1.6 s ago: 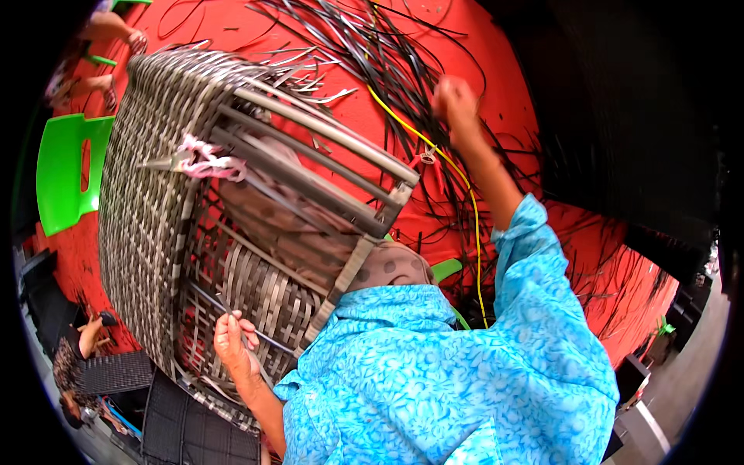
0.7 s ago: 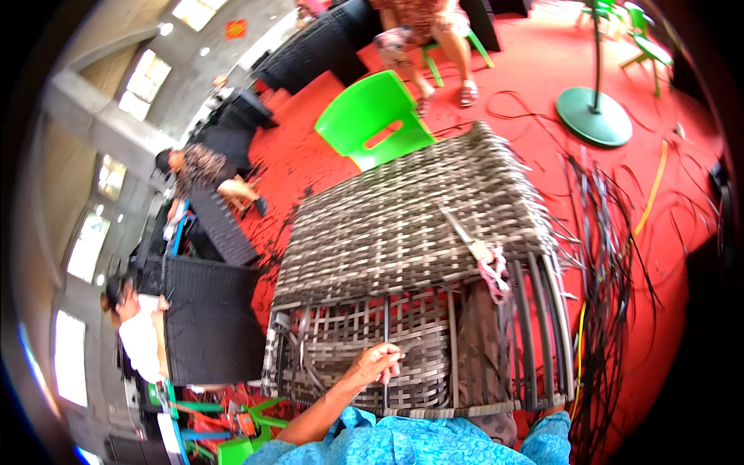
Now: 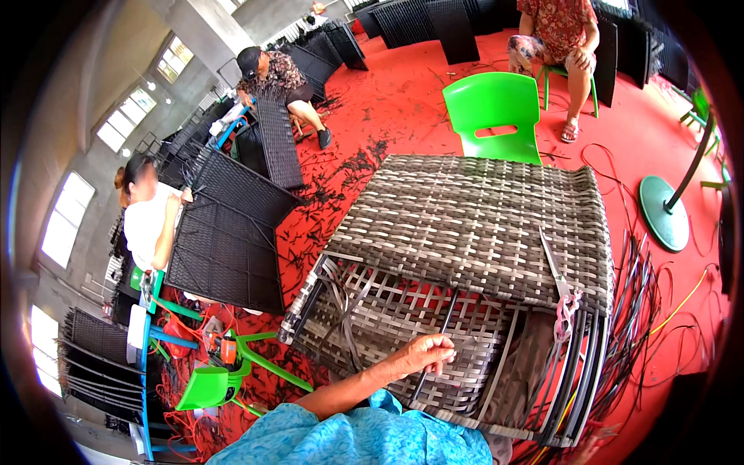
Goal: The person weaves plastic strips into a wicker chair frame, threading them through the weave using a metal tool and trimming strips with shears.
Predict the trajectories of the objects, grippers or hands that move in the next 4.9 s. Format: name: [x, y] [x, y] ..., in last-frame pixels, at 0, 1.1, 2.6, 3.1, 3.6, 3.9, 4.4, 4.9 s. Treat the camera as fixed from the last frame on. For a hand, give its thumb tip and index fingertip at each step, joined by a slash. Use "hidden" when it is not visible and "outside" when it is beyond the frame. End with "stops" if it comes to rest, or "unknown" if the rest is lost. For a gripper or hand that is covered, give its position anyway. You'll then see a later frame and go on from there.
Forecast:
long metal scissors with pink-wrapped handles: [563, 291] [563, 291] [563, 291] [563, 291] [563, 291] [563, 291] [563, 291] [544, 272]
red-handled shears: hidden [470, 320] [465, 327] [466, 324] [483, 332] [624, 404] hidden hidden
gray plastic weaving strip: [423, 374] [443, 329] [451, 331] [452, 331] [460, 337] [428, 333] [378, 341] [329, 296]
left hand: [450, 349]/[454, 348] [438, 332]/[439, 326] [457, 324]/[450, 328] [458, 324]/[449, 328] [465, 330]/[458, 335] [435, 321]/[431, 324] [390, 325]/[393, 327] [336, 276]/[336, 274]
right hand: [592, 434]/[598, 431] [441, 355]/[463, 305] [466, 339]/[467, 316] [465, 338]/[466, 320] [479, 347]/[481, 332] [625, 409]/[626, 394] [624, 394]/[627, 393] [492, 267]/[498, 256]

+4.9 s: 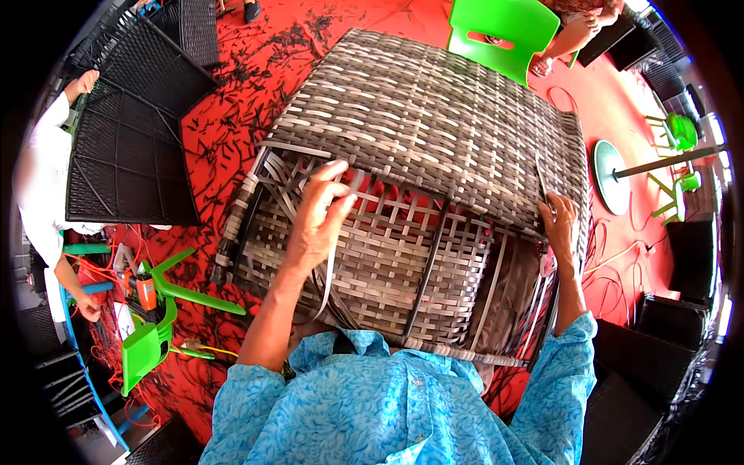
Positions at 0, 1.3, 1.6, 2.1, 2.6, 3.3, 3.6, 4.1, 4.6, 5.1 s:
long metal scissors with pink-wrapped handles: [548, 207] [421, 193] [417, 189] [414, 190] [403, 188] [414, 182] [415, 170] [413, 163] [424, 167] [419, 167]
gray plastic weaving strip: [335, 232] [281, 183] [276, 184] [273, 185] [280, 218] [290, 203] [294, 191] [308, 180] [305, 180] [301, 191]
left hand: [351, 195]/[346, 189] [280, 182]/[278, 182] [277, 184]/[274, 183] [275, 183]/[272, 179] [325, 151]/[323, 143] [340, 151]/[338, 146] [346, 143]/[332, 147] [365, 133]/[345, 146] [358, 135]/[335, 149] [344, 133]/[343, 128]
right hand: [542, 202]/[550, 192] [382, 181]/[372, 165] [370, 174]/[360, 162] [370, 187]/[356, 167] [360, 191]/[356, 176] [395, 184]/[373, 166] [406, 168]/[375, 158] [411, 161]/[389, 158] [413, 154]/[426, 152] [415, 159]/[425, 160]

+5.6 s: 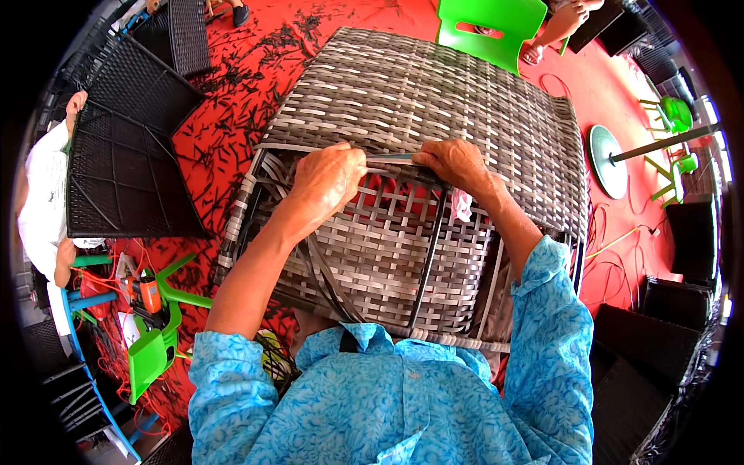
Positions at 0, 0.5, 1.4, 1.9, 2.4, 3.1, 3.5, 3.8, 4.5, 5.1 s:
long metal scissors with pink-wrapped handles: [416, 159] [418, 157] [414, 153] [399, 142] [410, 152] [410, 142] [423, 145] [425, 142] stops
gray plastic weaving strip: [323, 174] [350, 159] [347, 152] [322, 143] [347, 156] [345, 151] [362, 152] [365, 147] [368, 147] [371, 145]
left hand: [362, 165]/[353, 167] [346, 153]/[333, 157] [341, 147]/[329, 148] [331, 139]/[322, 138] [350, 149]/[342, 148] [345, 148]/[334, 156] [358, 148]/[344, 154] [358, 144]/[346, 151] [362, 142]/[351, 148] [365, 142]/[353, 149]
right hand: [417, 153]/[427, 154] [418, 150]/[430, 151] [416, 146]/[424, 147] [400, 137]/[411, 135] [409, 148]/[420, 147] [412, 135]/[421, 134] [424, 136]/[434, 136] [426, 133]/[434, 134] [429, 135]/[435, 133] [434, 136]/[438, 135]

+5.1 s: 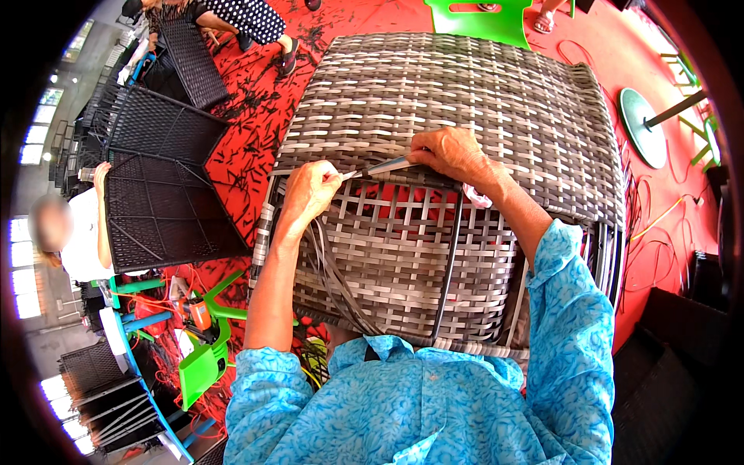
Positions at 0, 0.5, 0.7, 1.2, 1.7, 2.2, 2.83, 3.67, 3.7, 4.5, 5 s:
long metal scissors with pink-wrapped handles: [409, 160] [413, 159] [413, 159] [413, 162] [427, 169] [478, 184] [450, 218] [406, 215] [407, 215] [406, 215] [401, 217]
gray plastic weaving strip: [346, 176] [352, 174] [355, 174] [356, 174] [361, 172] [381, 178] [337, 189] [323, 197] [323, 197] [327, 196] [330, 196]
left hand: [340, 174]/[330, 183] [342, 172]/[333, 180] [347, 171]/[337, 179] [353, 171]/[342, 176] [361, 171]/[359, 159] [376, 177]/[373, 172] [324, 131]/[322, 134] [313, 149]/[313, 150] [313, 149]/[314, 150] [319, 149]/[318, 149] [322, 149]/[322, 150]
right hand: [411, 153]/[417, 149] [413, 150]/[422, 147] [414, 150]/[421, 147] [414, 153]/[423, 150] [431, 161]/[443, 160] [487, 180]/[493, 179] [447, 227]/[442, 198] [412, 226]/[407, 207] [412, 226]/[407, 207] [410, 220]/[409, 204] [405, 223]/[405, 208]

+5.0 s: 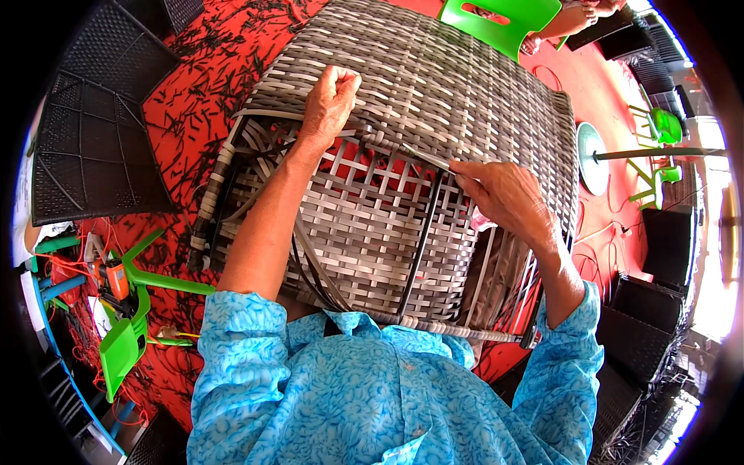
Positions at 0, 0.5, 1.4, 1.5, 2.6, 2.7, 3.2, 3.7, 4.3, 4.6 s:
long metal scissors with pink-wrapped handles: [456, 172] [451, 171] [452, 177] [456, 176] [461, 172] [457, 170] [468, 154] [466, 133] [489, 185] [488, 196]
gray plastic weaving strip: [346, 133] [346, 129] [386, 129] [390, 128] [402, 134] [400, 133] [408, 116] [408, 111] [408, 141] [423, 165]
left hand: [361, 75]/[354, 77] [359, 76]/[351, 77] [387, 133]/[386, 122] [391, 132]/[389, 121] [402, 130]/[392, 125] [401, 131]/[391, 125] [410, 115]/[398, 114] [416, 102]/[401, 110] [409, 139]/[408, 129] [439, 170]/[433, 152]
right hand: [464, 178]/[458, 164] [463, 180]/[457, 161] [457, 186]/[450, 164] [459, 182]/[453, 162] [464, 177]/[457, 159] [463, 177]/[457, 158] [470, 156]/[475, 149] [464, 134]/[469, 124] [489, 188]/[502, 172] [491, 202]/[503, 187]

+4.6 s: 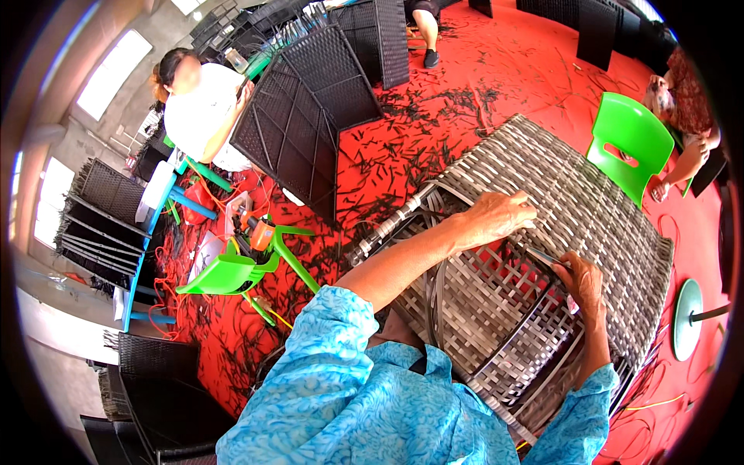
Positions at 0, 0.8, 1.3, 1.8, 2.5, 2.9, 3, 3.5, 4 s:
long metal scissors with pink-wrapped handles: [556, 263] [554, 263] [538, 243] [545, 261] [565, 255] [566, 254] [567, 254] [569, 258] [573, 267]
gray plastic weaving strip: [523, 223] [504, 214] [455, 212] [445, 215] [535, 232] [538, 234] [540, 234] [542, 236] [548, 244]
left hand: [528, 226]/[528, 220] [516, 196]/[508, 193] [510, 197]/[505, 194] [538, 225]/[538, 229] [536, 228]/[529, 224] [540, 232]/[531, 229] [541, 231]/[533, 230] [544, 232]/[546, 228] [544, 241]/[552, 238]
right hand: [556, 265]/[565, 260] [559, 261]/[565, 267] [542, 241]/[549, 246] [546, 255]/[553, 263] [569, 252]/[576, 259] [570, 252]/[576, 258] [570, 251]/[577, 258] [573, 255]/[579, 261] [577, 264]/[581, 271]

